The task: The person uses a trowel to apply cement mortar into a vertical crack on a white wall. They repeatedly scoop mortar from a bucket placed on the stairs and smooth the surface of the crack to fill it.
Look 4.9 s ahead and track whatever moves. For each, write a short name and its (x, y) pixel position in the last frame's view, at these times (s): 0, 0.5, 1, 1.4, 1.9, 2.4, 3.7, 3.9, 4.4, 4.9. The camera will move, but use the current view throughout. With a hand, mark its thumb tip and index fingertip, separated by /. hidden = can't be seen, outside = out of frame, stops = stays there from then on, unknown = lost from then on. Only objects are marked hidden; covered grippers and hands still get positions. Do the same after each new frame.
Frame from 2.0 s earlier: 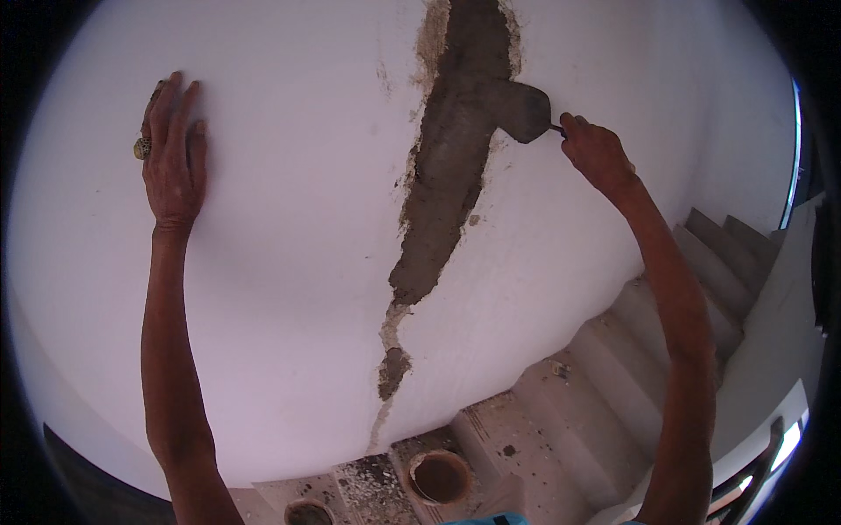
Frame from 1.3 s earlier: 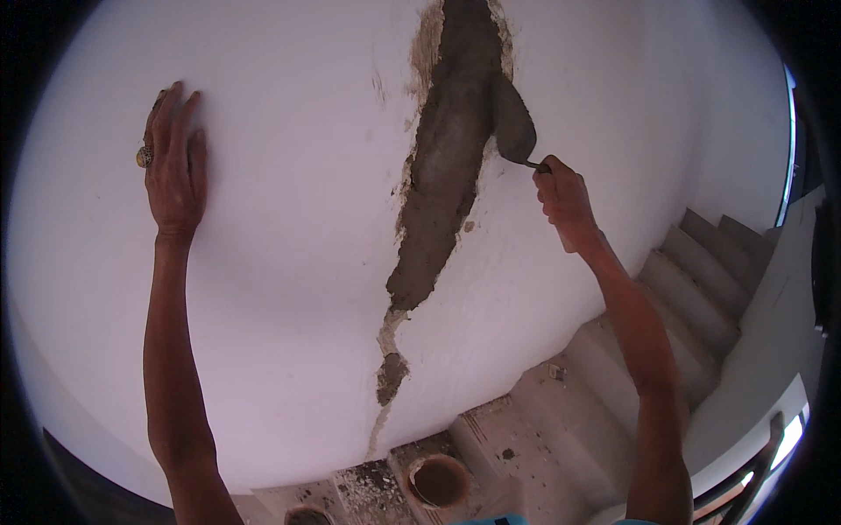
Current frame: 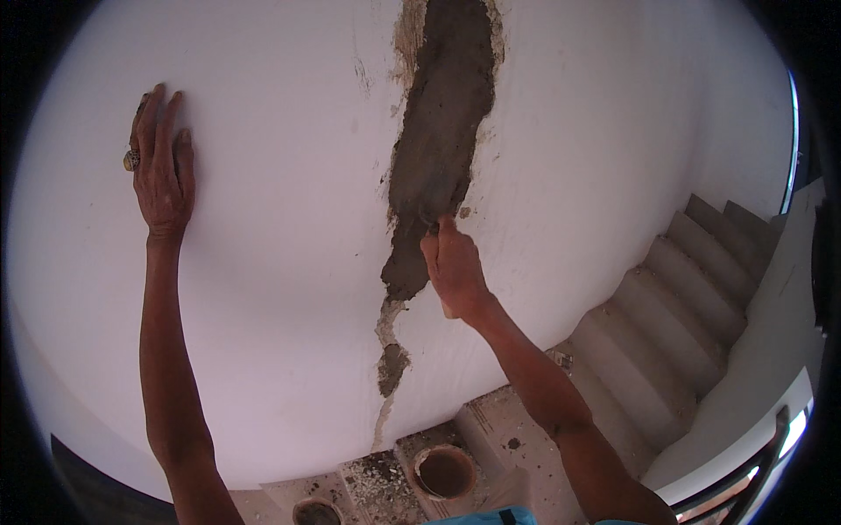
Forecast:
metal trowel with wooden handle: (435, 199) (430, 268) (416, 264) (437, 227) (423, 257) (411, 280) (423, 271) (412, 305) (418, 285) (401, 329)
right hand: (426, 238)/(440, 222) (447, 309)/(455, 301) (427, 308)/(436, 298) (448, 276)/(458, 270) (437, 300)/(445, 300) (432, 327)/(441, 318) (438, 312)/(447, 308) (422, 344)/(432, 336) (428, 334)/(436, 326) (420, 368)/(428, 358)

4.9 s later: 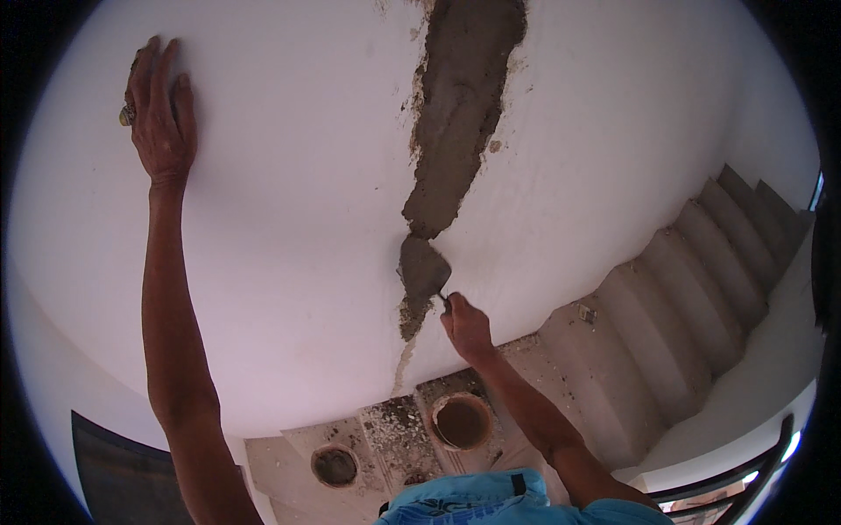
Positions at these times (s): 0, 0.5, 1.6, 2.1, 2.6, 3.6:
metal trowel with wooden handle: (424, 270) (412, 276) (449, 203) (433, 267) (432, 240) (457, 239)
right hand: (443, 312)/(452, 301) (439, 310)/(447, 297) (478, 247)/(484, 236) (471, 292)/(474, 281) (467, 272)/(471, 259) (474, 281)/(481, 272)

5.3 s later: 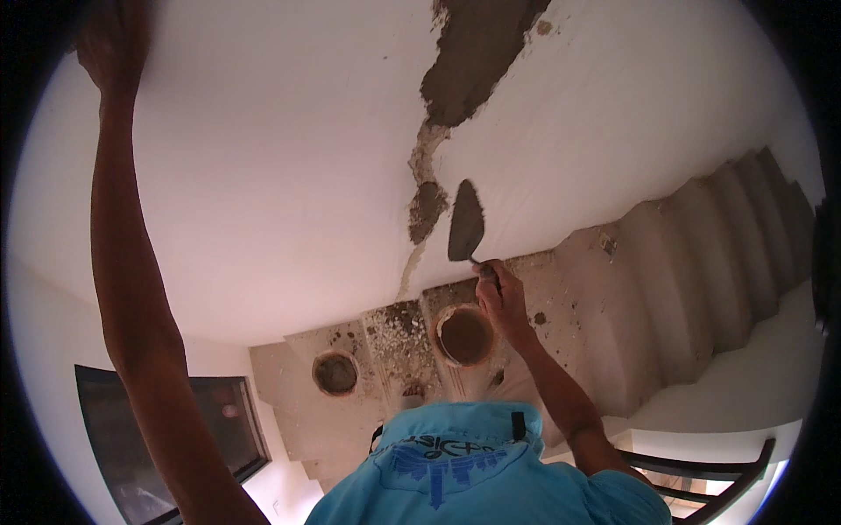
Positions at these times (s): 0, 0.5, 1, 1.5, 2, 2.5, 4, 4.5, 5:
metal trowel with wooden handle: (467, 230) (463, 137) (442, 164) (465, 138) (441, 181) (494, 64) (475, 83) hidden hidden
right hand: (483, 281)/(478, 269) (472, 194)/(475, 196) (449, 214)/(457, 212) (465, 202)/(474, 196) (456, 231)/(465, 220) (502, 125)/(513, 116) (503, 141)/(515, 130) outside outside

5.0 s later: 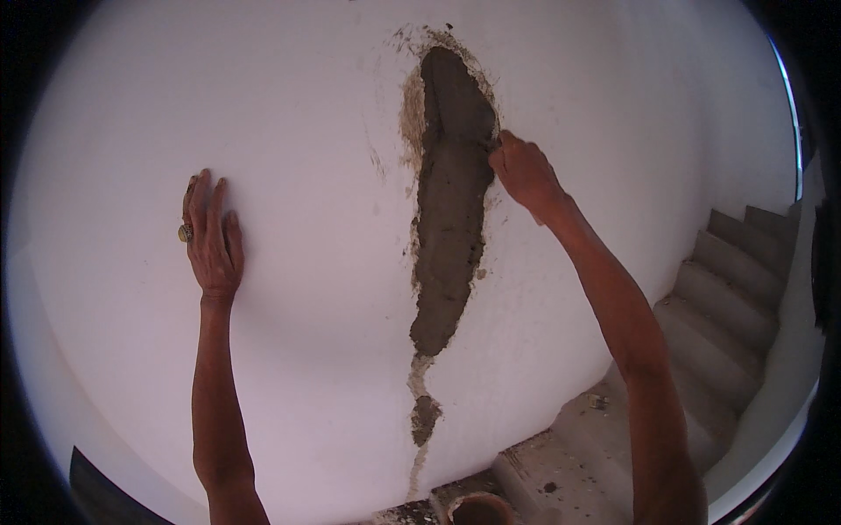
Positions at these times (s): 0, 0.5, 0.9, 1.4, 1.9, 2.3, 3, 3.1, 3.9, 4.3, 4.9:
metal trowel with wooden handle: (469, 118) (465, 98) (455, 427) (470, 483) (467, 340) (466, 289) (470, 245) (475, 232) (499, 146) (461, 202) (497, 180)
left hand: (222, 212)/(223, 180) (225, 213)/(224, 180) (224, 209)/(221, 179) (228, 209)/(220, 177) (240, 394)/(231, 366) outside outside outside stops
right hand: (492, 153)/(503, 152) (493, 138)/(506, 137) (498, 439)/(495, 426) (499, 507)/(486, 492) (515, 377)/(505, 346) (523, 301)/(504, 281) (531, 258)/(513, 234) (533, 247)/(516, 224) (556, 168)/(541, 145) (509, 242)/(501, 212) (535, 242)/(530, 214)

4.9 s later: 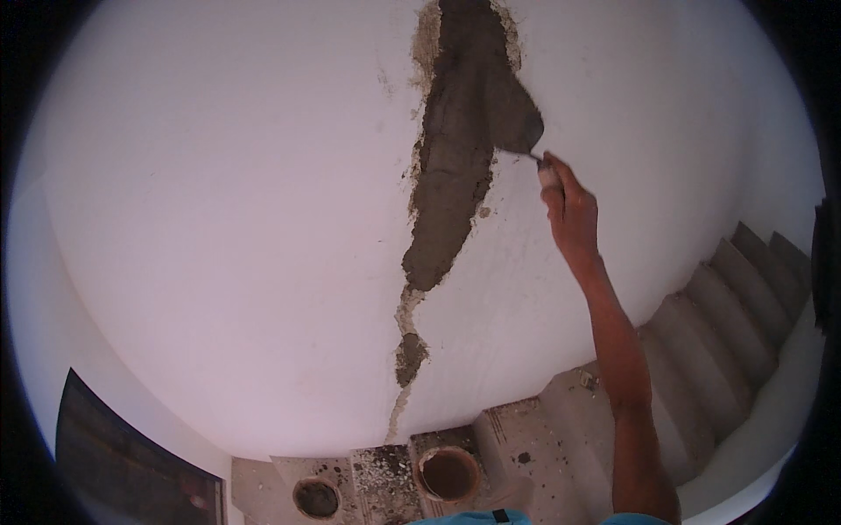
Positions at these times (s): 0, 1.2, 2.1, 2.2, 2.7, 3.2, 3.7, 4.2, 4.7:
metal trowel with wooden handle: (516, 119) (539, 120) (453, 223) (448, 252) (481, 203) (465, 274) (488, 251) (471, 215) (447, 279)
right hand: (548, 190)/(547, 161) (567, 186)/(567, 162) (476, 281)/(480, 250) (471, 308)/(475, 278) (501, 271)/(504, 244) (494, 323)/(496, 298) (507, 304)/(510, 279) (502, 272)/(500, 246) (481, 319)/(478, 293)

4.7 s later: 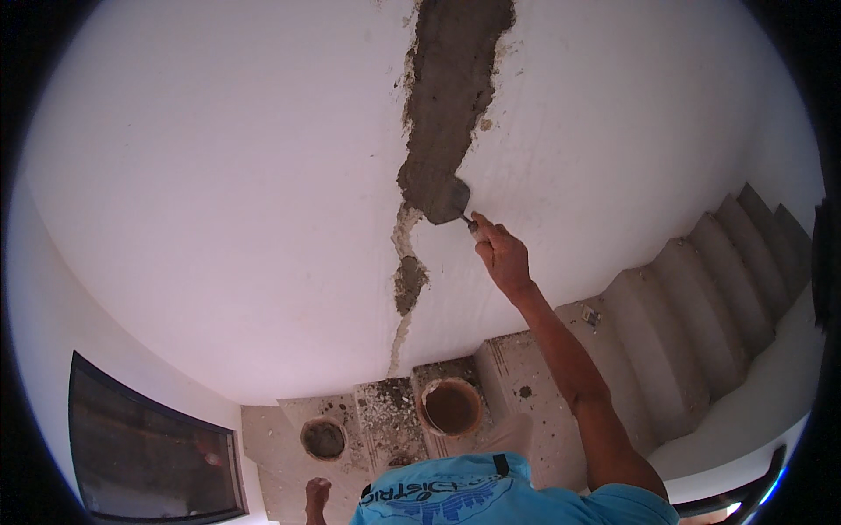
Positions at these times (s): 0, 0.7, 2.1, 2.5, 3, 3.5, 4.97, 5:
metal trowel with wooden handle: (444, 198) (449, 173) outside (506, 2) (487, 78) (509, 63) (465, 169) (469, 163)
right hand: (481, 241)/(477, 213) (503, 196)/(486, 173) (589, 39)/(580, 11) (562, 59)/(555, 30) (538, 127)/(532, 94) (543, 126)/(544, 100) (510, 212)/(505, 183) (513, 208)/(508, 178)

